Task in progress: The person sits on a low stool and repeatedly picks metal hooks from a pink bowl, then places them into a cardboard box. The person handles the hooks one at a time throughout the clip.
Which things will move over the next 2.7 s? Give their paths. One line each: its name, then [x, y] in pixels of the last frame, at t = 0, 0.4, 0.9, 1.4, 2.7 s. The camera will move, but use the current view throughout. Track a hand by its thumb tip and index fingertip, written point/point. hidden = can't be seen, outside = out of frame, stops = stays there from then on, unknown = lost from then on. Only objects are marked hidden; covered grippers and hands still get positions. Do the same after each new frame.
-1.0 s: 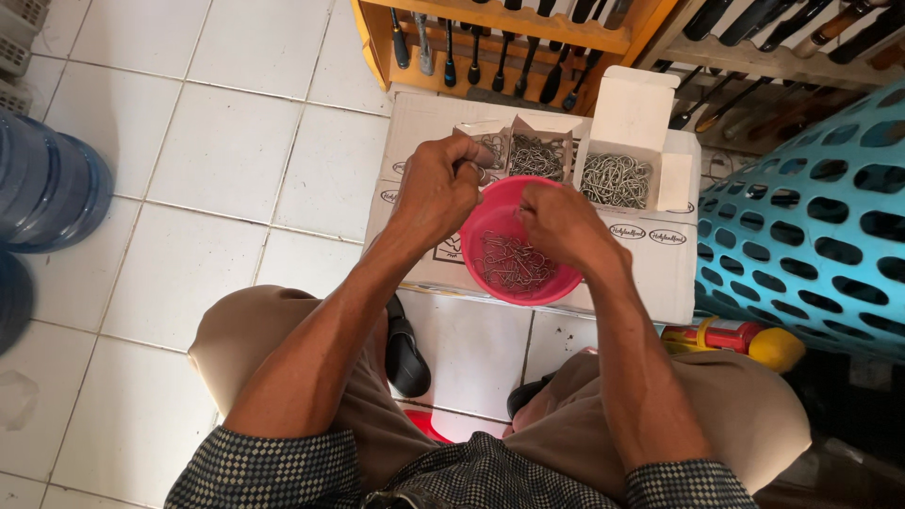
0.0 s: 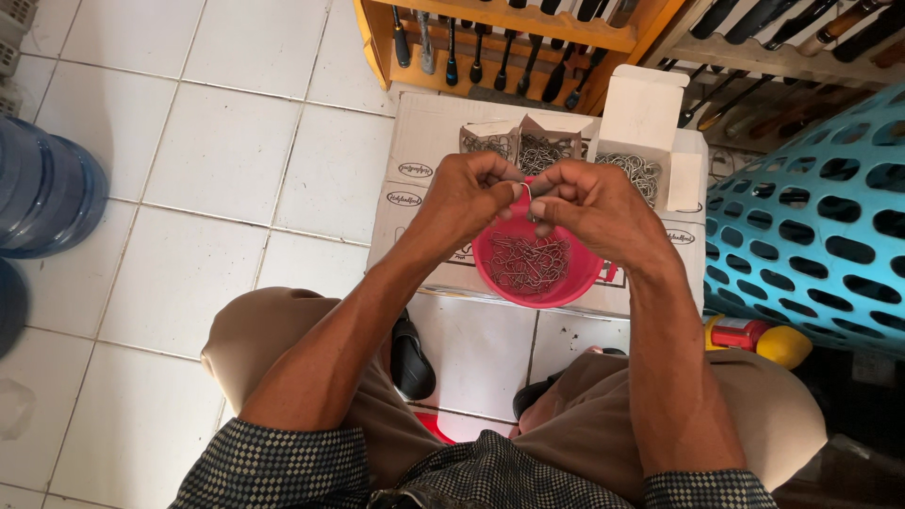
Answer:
small bunch of metal hooks: [509, 185] [500, 174] [488, 172] [494, 169] [507, 209]
left hand: [516, 187]/[522, 177] [489, 174]/[503, 161] [484, 168]/[503, 159] [478, 159]/[499, 147] [514, 185]/[522, 188]
right hand: [535, 210]/[528, 190] [520, 198]/[523, 178] [579, 170]/[565, 165] [538, 178]/[530, 181] [545, 214]/[530, 227]

